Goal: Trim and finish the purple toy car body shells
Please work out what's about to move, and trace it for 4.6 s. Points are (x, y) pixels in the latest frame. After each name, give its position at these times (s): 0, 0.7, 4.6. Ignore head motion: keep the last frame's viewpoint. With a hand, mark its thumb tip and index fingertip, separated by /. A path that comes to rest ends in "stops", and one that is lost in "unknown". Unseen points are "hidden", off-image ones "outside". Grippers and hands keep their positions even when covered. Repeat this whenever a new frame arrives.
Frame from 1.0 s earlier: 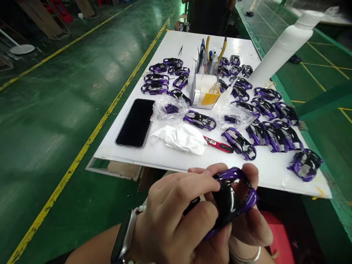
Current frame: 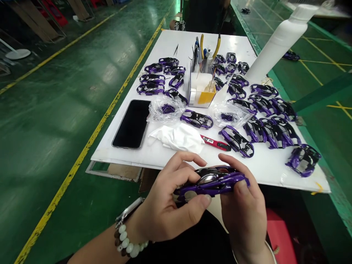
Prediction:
left hand: (212, 202)/(206, 196) (215, 213)/(206, 198) (175, 152)/(182, 141)

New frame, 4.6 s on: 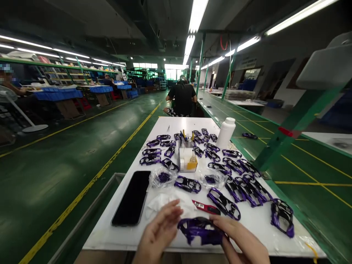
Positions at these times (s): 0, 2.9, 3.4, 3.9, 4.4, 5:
red utility knife: (206, 208) hidden (243, 252) (237, 221) (199, 201) (197, 197)
thin dark trim strip: hidden (196, 219) (207, 231) (209, 233) (193, 225) (181, 215)
left hand: (175, 225)/(180, 212) (202, 224)/(198, 218) (215, 238)/(212, 236) (220, 240)/(213, 241) (199, 226)/(196, 230) (186, 220)/(183, 217)

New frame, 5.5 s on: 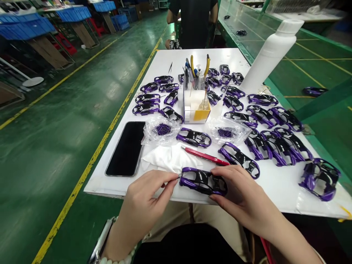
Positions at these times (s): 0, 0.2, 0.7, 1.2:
purple and black toy car shell: (203, 181) (201, 183) (211, 178) (201, 180)
thin dark trim strip: (179, 177) (176, 175) (175, 163) (183, 165)
left hand: (172, 179)/(178, 178) (169, 176)/(176, 178) (179, 172)/(185, 159) (192, 195)/(194, 158)
right hand: (215, 190)/(211, 174) (212, 192)/(210, 175) (225, 187)/(229, 164) (216, 185)/(213, 164)

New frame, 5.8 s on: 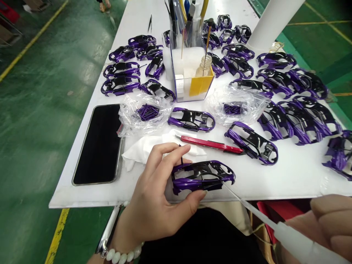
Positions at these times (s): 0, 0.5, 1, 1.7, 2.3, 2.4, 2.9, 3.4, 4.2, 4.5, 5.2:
thin dark trim strip: (181, 155) (181, 156) hidden hidden (184, 152) (177, 158) hidden outside outside outside outside
small white glue bottle with long nozzle: hidden hidden outside (221, 70) (218, 78) stops
left hand: (198, 191)/(192, 149) (198, 190)/(192, 149) (186, 187)/(193, 154) (191, 195)/(191, 155) (186, 192)/(194, 153) (189, 190)/(190, 153) unknown

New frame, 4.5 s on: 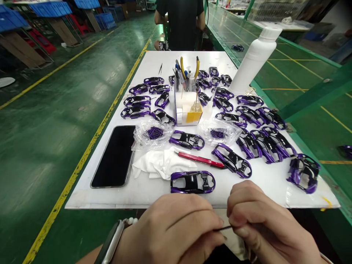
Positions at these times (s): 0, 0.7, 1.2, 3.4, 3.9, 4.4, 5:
purple and black toy car shell: (193, 183) (193, 183) (193, 183) (204, 190) (205, 192) stops
thin dark trim strip: (223, 228) (225, 233) (217, 225) hidden (207, 203) (207, 204) hidden
left hand: (216, 234)/(228, 233) (217, 236)/(229, 244) (206, 223)/(212, 237) (197, 199)/(201, 181) (196, 196)/(201, 181) (195, 196)/(201, 181) (193, 195)/(201, 183)
right hand: (236, 228)/(234, 232) (236, 236)/(232, 242) (238, 239)/(220, 225) unknown

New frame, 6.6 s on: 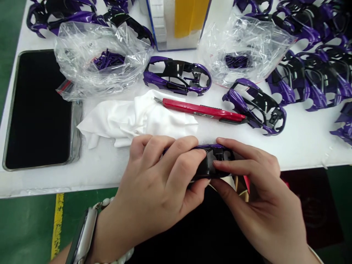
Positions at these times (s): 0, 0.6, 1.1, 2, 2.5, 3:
purple and black toy car shell: (205, 162) (202, 162) (207, 174) hidden hidden hidden
left hand: (203, 174)/(205, 160) (206, 179)/(208, 161) (209, 194)/(214, 161) unknown
right hand: (218, 175)/(214, 170) (215, 174)/(215, 172) (224, 194)/(236, 183) unknown

